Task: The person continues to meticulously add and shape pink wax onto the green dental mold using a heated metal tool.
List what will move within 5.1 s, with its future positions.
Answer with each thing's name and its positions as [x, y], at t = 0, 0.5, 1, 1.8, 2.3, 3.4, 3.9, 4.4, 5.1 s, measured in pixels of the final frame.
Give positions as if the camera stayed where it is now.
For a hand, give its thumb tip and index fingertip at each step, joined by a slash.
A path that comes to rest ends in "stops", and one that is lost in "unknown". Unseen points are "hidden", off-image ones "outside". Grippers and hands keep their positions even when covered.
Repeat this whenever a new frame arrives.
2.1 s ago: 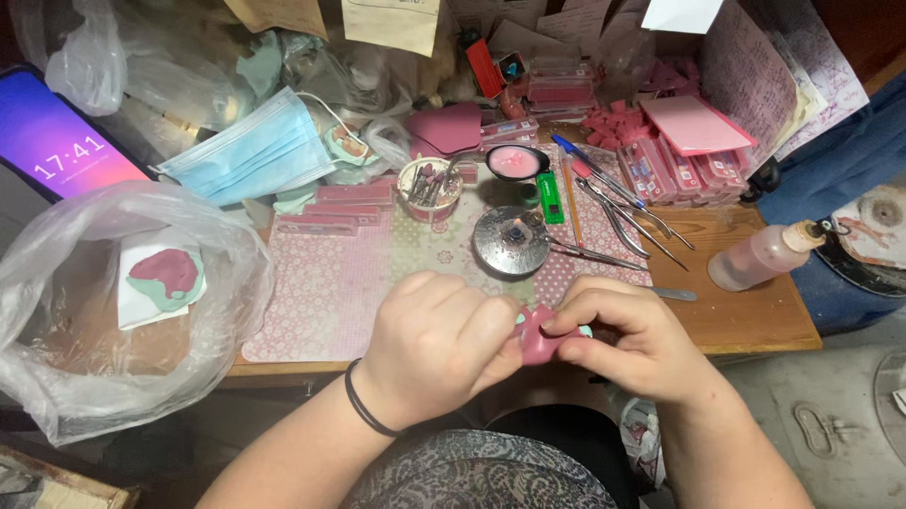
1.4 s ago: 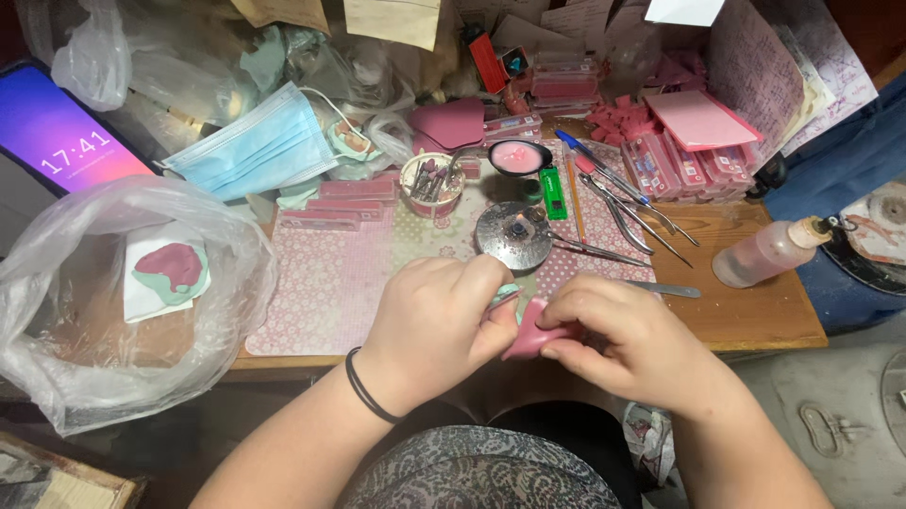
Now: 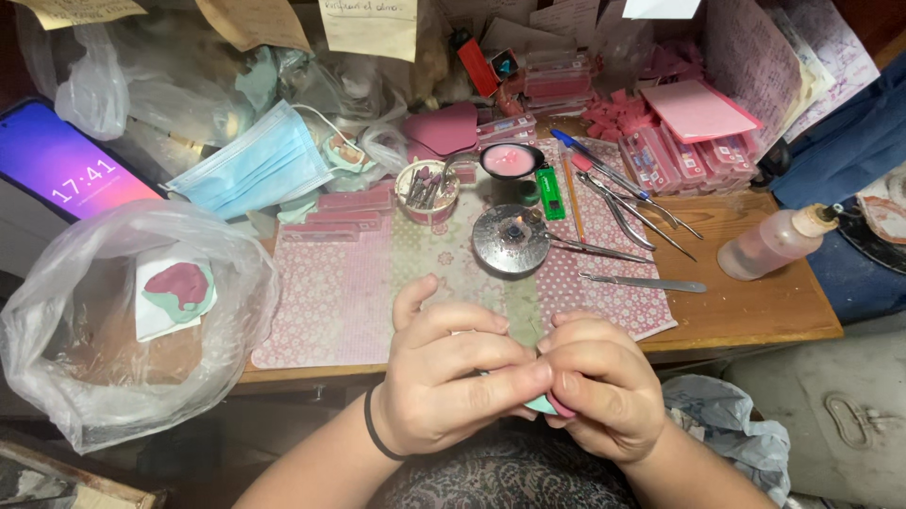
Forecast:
green dental mold covered in pink wax: [546, 399] [548, 395] [554, 410] [545, 402] [548, 387] [521, 412] [528, 421] [526, 420] [511, 386]
left hand: [516, 391]/[548, 375] [518, 396]/[549, 395] [532, 406]/[560, 407] [513, 388]/[555, 399] [512, 391]/[529, 384] [548, 386]/[577, 371] [547, 383]/[563, 360] [539, 373]/[547, 361] [528, 381]/[596, 275]
right hand: [560, 415]/[550, 383] [565, 416]/[564, 403] [562, 453]/[612, 424] [557, 428]/[571, 403] [549, 391]/[547, 357] [548, 416]/[542, 410] [553, 410]/[544, 405] [555, 409]/[540, 399] [529, 397]/[525, 393]

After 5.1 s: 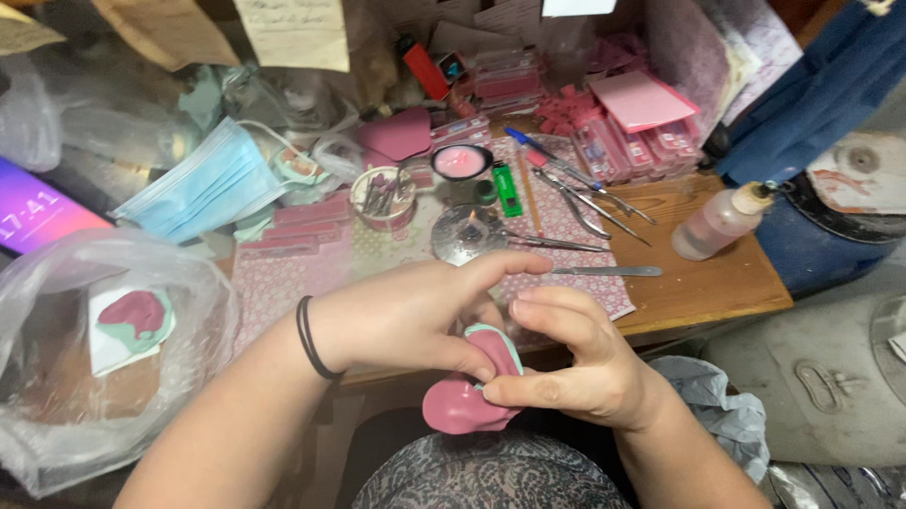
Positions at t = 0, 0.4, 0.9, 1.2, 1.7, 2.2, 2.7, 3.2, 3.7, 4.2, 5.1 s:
green dental mold covered in pink wax: [476, 385] [462, 342] [421, 267] [420, 261] [414, 259] [419, 260] [416, 264] [431, 291] [445, 340] [449, 339] [457, 367]
plastic alcohol torch bottle: [718, 223] [718, 223] [627, 280] [481, 329] [475, 340] [474, 346] [514, 321] [720, 230] [685, 231] stops
left hand: [490, 377]/[549, 268] [463, 323]/[476, 299] [408, 256]/[421, 227] [410, 245]/[412, 220] [403, 245]/[405, 220] [411, 243]/[407, 219] [410, 242]/[410, 219] [431, 266]/[440, 242] [456, 308]/[453, 272] [390, 309]/[418, 299] [407, 386]/[459, 367]
right hand: [497, 393]/[491, 390] [736, 255]/[814, 248] [606, 304]/[658, 258] [482, 365]/[500, 295] [487, 371]/[494, 313] [483, 373]/[488, 317] [522, 344]/[535, 295] [705, 242]/[745, 215] [489, 357]/[491, 342] [481, 345]/[466, 333] [488, 387]/[474, 367]

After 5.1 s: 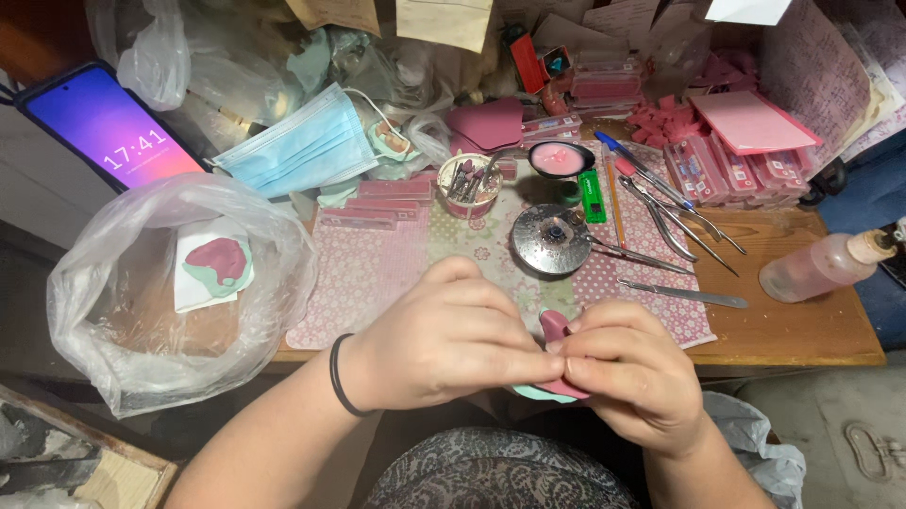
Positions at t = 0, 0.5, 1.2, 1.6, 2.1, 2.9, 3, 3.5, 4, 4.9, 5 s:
green dental mold covered in pink wax: [553, 365] [567, 368] [560, 376] [565, 377] [553, 359] [553, 353] [558, 354] [585, 335] [590, 297] [562, 290] [564, 282]
plastic alcohol torch bottle: [821, 264] [821, 264] [821, 264] [821, 264] [821, 264] [821, 264] [821, 264] [821, 264] [821, 264] [784, 290] [714, 309]
left hand: [512, 375]/[562, 365] [513, 389]/[563, 383] [508, 395]/[521, 396] [508, 387]/[529, 382] [526, 364]/[527, 347] [520, 355]/[530, 343] [530, 359]/[535, 334] [573, 359]/[553, 276] [584, 338]/[581, 282] [550, 311]/[550, 285] [549, 301]/[548, 277]
right hand: [575, 390]/[566, 367] [577, 394]/[572, 380] [586, 417]/[569, 415] [592, 419]/[574, 417] [555, 401]/[542, 399] [564, 392]/[554, 389] [579, 395]/[575, 385] [602, 374]/[643, 403] [582, 357]/[620, 355] [739, 296]/[831, 276] [673, 332]/[748, 286]

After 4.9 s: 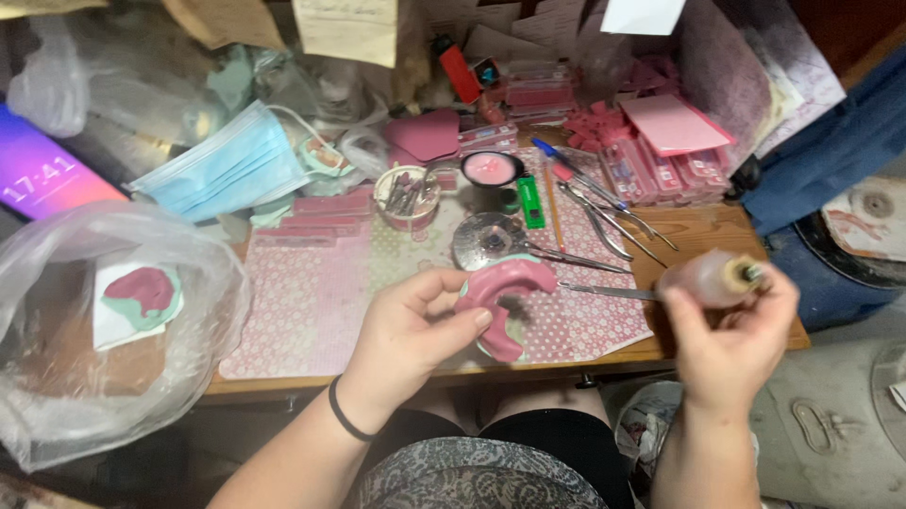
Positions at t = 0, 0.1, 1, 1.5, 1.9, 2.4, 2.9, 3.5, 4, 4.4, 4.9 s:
green dental mold covered in pink wax: [498, 297] [500, 289] [490, 282] [497, 276] [497, 277] [498, 308] [520, 334] [520, 350] [562, 369] [531, 334] [494, 267]
plastic alcohol torch bottle: [708, 283] [644, 306] [554, 318] [537, 320] [573, 318] [738, 253] [742, 255] [742, 255] [742, 255] [742, 255] [598, 315]
left hand: [488, 319]/[487, 292] [486, 309]/[484, 285] [480, 304]/[477, 276] [484, 305]/[470, 275] [484, 302]/[481, 276] [484, 317]/[477, 298] [512, 336]/[532, 293] [521, 347]/[538, 310] [538, 393]/[534, 280] [521, 377]/[511, 288] [496, 309]/[451, 228]
right hand: [672, 290]/[750, 266] [611, 330]/[676, 281] [537, 344]/[572, 292] [520, 349]/[545, 288] [556, 340]/[586, 293] [714, 262]/[761, 239] [550, 335]/[560, 308] [556, 324]/[558, 302] [557, 341]/[590, 249] [777, 261]/[860, 253] [567, 346]/[612, 277]

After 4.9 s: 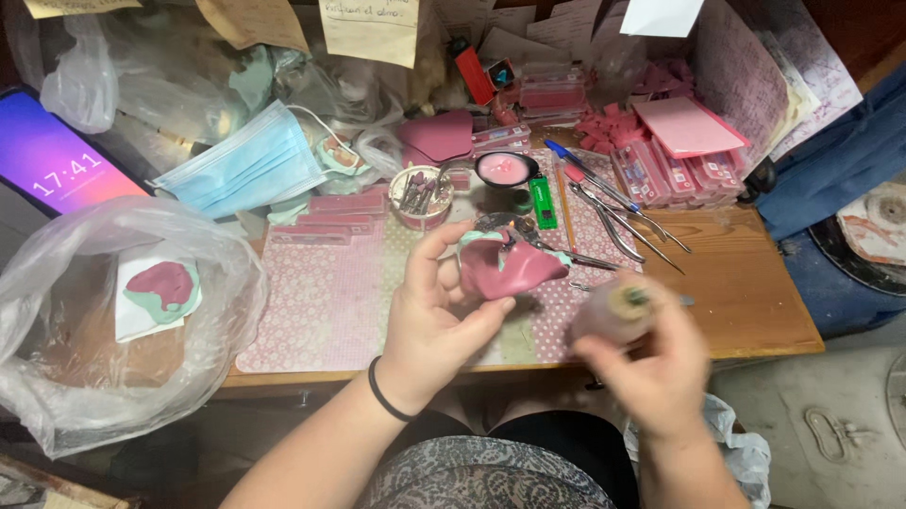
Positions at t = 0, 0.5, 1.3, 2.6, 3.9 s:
green dental mold covered in pink wax: [510, 266] [510, 260] [503, 267] [480, 277] [482, 286]
plastic alcohol torch bottle: [613, 315] [539, 326] [671, 294] [758, 263] [758, 263]
flat-handled metal scalpel: [682, 300] [682, 300] [682, 300] [654, 267] [458, 305]
left hand: [510, 308]/[467, 227] [508, 293]/[473, 224] [502, 304]/[465, 225] [492, 321]/[477, 225] [498, 330]/[485, 239]
right hand: [579, 346]/[625, 279] [518, 360]/[548, 294] [645, 305]/[694, 272] [695, 284]/[684, 258] [525, 332]/[547, 328]

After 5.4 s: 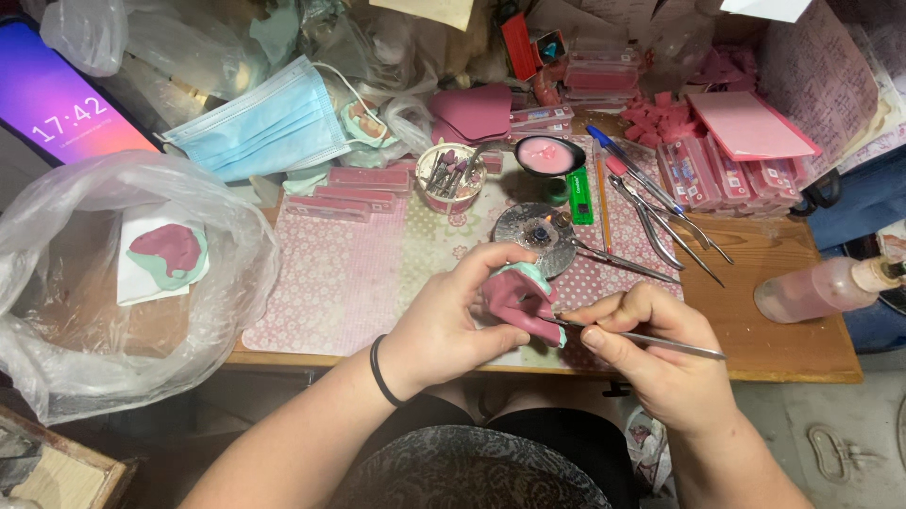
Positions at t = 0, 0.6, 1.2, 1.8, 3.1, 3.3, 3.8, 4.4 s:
green dental mold covered in pink wax: [524, 301] [526, 305] [530, 310] [515, 284] [545, 271] [546, 272] [535, 278] [546, 299]
plastic alcohol torch bottle: [820, 290] [820, 290] [820, 290] [820, 290] [560, 341] [561, 337] [777, 295] [813, 284]
flat-handled metal scalpel: [637, 336] [656, 344] [666, 347] [863, 400] [615, 373] [615, 370] [795, 348] [835, 402]
left hand: [522, 336]/[527, 258] [527, 340]/[531, 263] [529, 345]/[538, 272] [520, 320]/[497, 254] [535, 311]/[521, 248] [534, 311]/[519, 244] [518, 310]/[513, 265] [514, 300]/[523, 286]
right hand: [588, 336]/[617, 342] [616, 345]/[636, 343] [632, 348]/[647, 350] [877, 345]/[901, 359] [537, 384]/[605, 369] [541, 374]/[604, 368] [738, 306]/[814, 325] [864, 406]/[815, 333]

